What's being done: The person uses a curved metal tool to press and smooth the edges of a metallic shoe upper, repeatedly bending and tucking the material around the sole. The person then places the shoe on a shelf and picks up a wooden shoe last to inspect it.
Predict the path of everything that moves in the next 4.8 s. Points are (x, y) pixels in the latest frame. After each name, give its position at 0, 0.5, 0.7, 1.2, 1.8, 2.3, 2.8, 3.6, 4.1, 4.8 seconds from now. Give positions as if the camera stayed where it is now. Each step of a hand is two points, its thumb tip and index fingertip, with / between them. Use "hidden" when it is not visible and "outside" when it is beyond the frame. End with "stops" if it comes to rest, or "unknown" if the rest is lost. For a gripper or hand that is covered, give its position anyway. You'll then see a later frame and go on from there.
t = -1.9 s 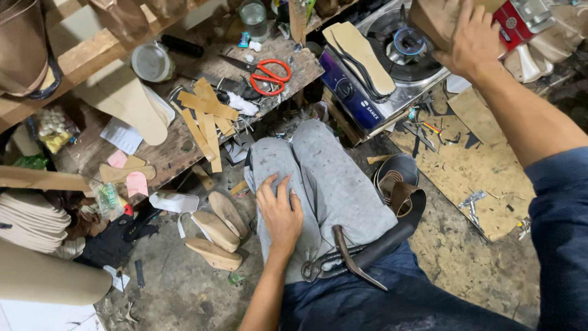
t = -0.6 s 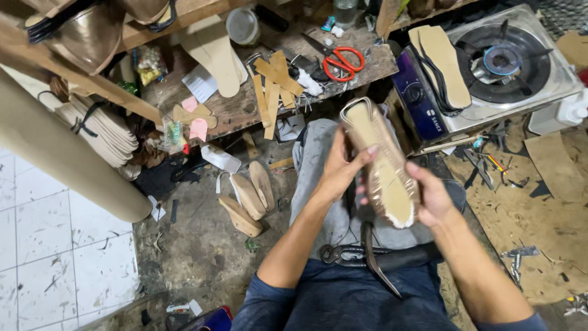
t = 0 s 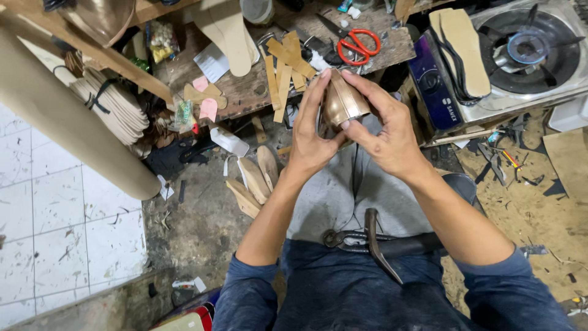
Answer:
bronze shoe upper on wooden last: (342, 101) (347, 134) (336, 157) (346, 190) (338, 137) (360, 167) (354, 185) (353, 174) (351, 175) (353, 182)
black metal pincers: (351, 240) (351, 240) (351, 240) (351, 240) (343, 245) (397, 188) (397, 190) (387, 148) (379, 146) (383, 151)
left hand: (352, 127)/(328, 72) (353, 152)/(325, 98) (353, 172)/(311, 117) (356, 205)/(328, 152) (346, 109)/(326, 74) (369, 160)/(360, 113) (351, 128)/(365, 143) (359, 111)/(361, 126) (355, 111)/(356, 127) (360, 145)/(357, 127)
right hand: (344, 125)/(347, 75) (368, 166)/(377, 130) (392, 221)/(387, 213) (390, 230)/(395, 216) (346, 253)/(345, 230) (396, 184)/(393, 175) (391, 205)/(376, 197) (395, 164)/(393, 152) (406, 157)/(395, 147) (407, 167)/(402, 155)

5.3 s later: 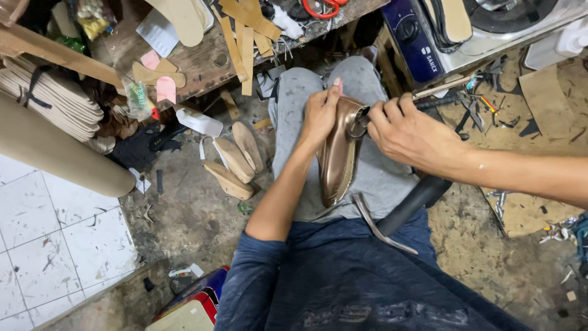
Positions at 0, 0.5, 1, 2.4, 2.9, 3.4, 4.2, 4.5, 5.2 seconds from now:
bronze shoe upper on wooden last: (340, 152) (339, 153) (338, 150) (340, 153) (339, 154) (340, 150) (324, 85) (326, 85) (314, 91)
black metal pincers: (366, 120) (358, 119) (357, 109) (372, 114) (371, 115) (363, 111) (357, 105) (346, 108) (338, 113)
left hand: (340, 80)/(337, 108) (333, 82)/(337, 100) (333, 80)/(335, 104) (338, 85)/(343, 107) (332, 84)/(343, 103) (332, 79)/(344, 99) (290, 19)/(324, 57) (301, 24)/(323, 58) (281, 42)/(302, 73)
right hand: (389, 132)/(392, 116) (381, 129)/(383, 123) (396, 114)/(389, 107) (403, 127)/(390, 117) (386, 131)/(386, 121) (373, 134)/(382, 125) (377, 127)/(383, 115) (375, 142)/(378, 119) (362, 149)/(362, 126)

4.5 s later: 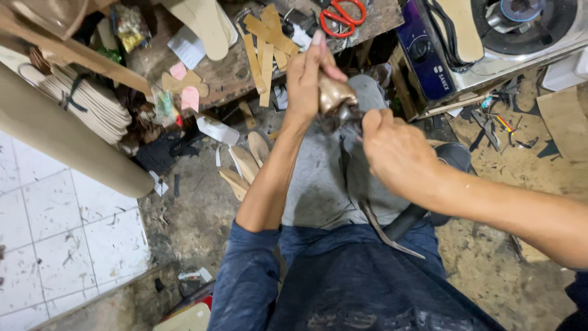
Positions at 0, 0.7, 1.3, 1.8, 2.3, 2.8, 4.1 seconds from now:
bronze shoe upper on wooden last: (335, 97) (324, 103) (313, 118) (300, 117) (313, 121) (313, 122) (309, 135)
black metal pincers: (354, 120) (346, 124) (334, 142) (326, 108) (334, 144) (330, 142) (319, 154)
left hand: (314, 41)/(333, 72) (295, 57)/(314, 85) (265, 76)/(289, 102) (261, 86)/(288, 106) (261, 84)/(287, 109) (267, 89)/(292, 112) (252, 109)/(274, 130)
right hand: (381, 153)/(384, 131) (368, 159)/(368, 136) (339, 159)/(350, 149) (314, 118)/(323, 102) (367, 158)/(355, 146) (347, 157)/(350, 146) (325, 172)/(337, 164)

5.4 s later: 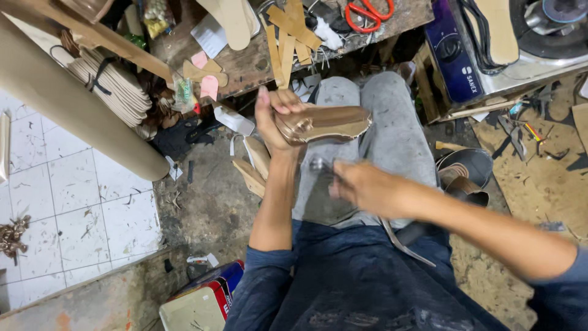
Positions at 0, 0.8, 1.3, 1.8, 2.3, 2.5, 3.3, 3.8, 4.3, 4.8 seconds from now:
bronze shoe upper on wooden last: (323, 123) (367, 109) (348, 109) (361, 110) (361, 108) (364, 111) (363, 108) (368, 107) (366, 141) (370, 139)
black metal pincers: (329, 171) (360, 228) stops
curved metal hammer with black handle: (406, 235) (429, 142) (367, 122) (392, 144) (363, 114) (353, 128) (359, 121) (355, 119) (446, 124) (461, 134)
left hand: (260, 94)/(279, 114) (302, 80)/(316, 94) (296, 82)/(309, 94) (296, 88)/(312, 96) (296, 80)/(310, 92) (297, 84)/(310, 96) (297, 83)/(312, 94) (301, 84)/(316, 90) (364, 62)/(372, 86) (371, 60)/(378, 81)
right hand: (327, 189)/(338, 180) (413, 180)/(417, 163) (340, 137)/(343, 122) (350, 143)/(347, 127) (349, 134)/(352, 136) (352, 135)/(354, 134) (351, 137)/(358, 130) (351, 130)/(355, 119) (416, 134)/(420, 129) (411, 139)/(413, 124)

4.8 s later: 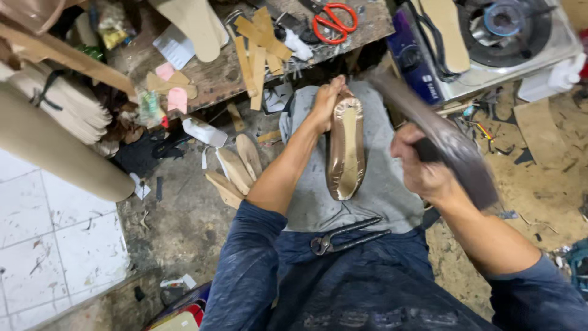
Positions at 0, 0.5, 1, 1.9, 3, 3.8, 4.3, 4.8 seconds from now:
bronze shoe upper on wooden last: (346, 147) (342, 149) (343, 148) (341, 147) (339, 154) (350, 129) (348, 122) (358, 121)
curved metal hammer with black handle: (436, 143) (363, 141) (388, 157) (384, 119) (374, 180) (382, 220) stops
left hand: (343, 71)/(351, 91) (344, 74)/(351, 92) (344, 71)/(349, 87) (343, 73)/(348, 89) (322, 82)/(345, 95) (363, 159)/(331, 82) (346, 142)/(310, 104) (302, 115)/(320, 97)
right hand: (390, 148)/(390, 134) (367, 151)/(377, 138) (375, 153)/(383, 142) (371, 132)/(372, 133) (376, 193)/(380, 179) (338, 161)/(366, 99) (347, 156)/(365, 113) (383, 162)/(407, 135)

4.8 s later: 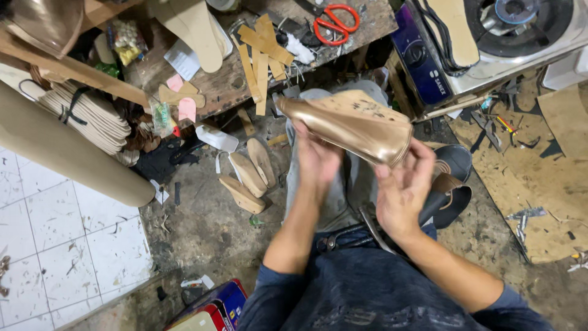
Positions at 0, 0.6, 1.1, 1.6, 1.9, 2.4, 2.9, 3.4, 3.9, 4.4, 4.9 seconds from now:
bronze shoe upper on wooden last: (354, 126) (280, 87) (291, 102) (288, 92) (272, 89) (281, 86) (368, 129) (354, 141) (349, 138) (351, 133) (351, 133)
black metal pincers: (345, 240) (339, 244) (330, 198) (309, 156) (345, 61) outside (334, 7) stops
long tan strip: (262, 86) (262, 86) (262, 86) (262, 86) (262, 86) (262, 86) (262, 86) (262, 86) (255, 62) (273, 46) outside
long tan strip: (250, 74) (250, 74) (250, 74) (250, 74) (250, 74) (250, 74) (250, 74) (250, 74) (249, 69) (246, 56) (258, 38)
left hand: (297, 122)/(317, 103) (278, 82)/(258, 72) (294, 104)/(279, 85) (283, 90)/(271, 79) (260, 76)/(252, 72) (276, 74)/(266, 64) (322, 112)/(323, 77) (301, 86)/(301, 82) (248, 80)/(240, 71) (253, 65)/(255, 59) (268, 36)/(251, 32)
right hand: (378, 170)/(404, 139) (339, 259)/(340, 239) (321, 206)/(318, 202) (304, 150)/(302, 156) (334, 61)/(344, 63) (305, 15)/(306, 1) (375, 176)/(371, 142) (425, 121)/(417, 119) (399, 124)/(392, 123) (346, 65)/(341, 70) outside

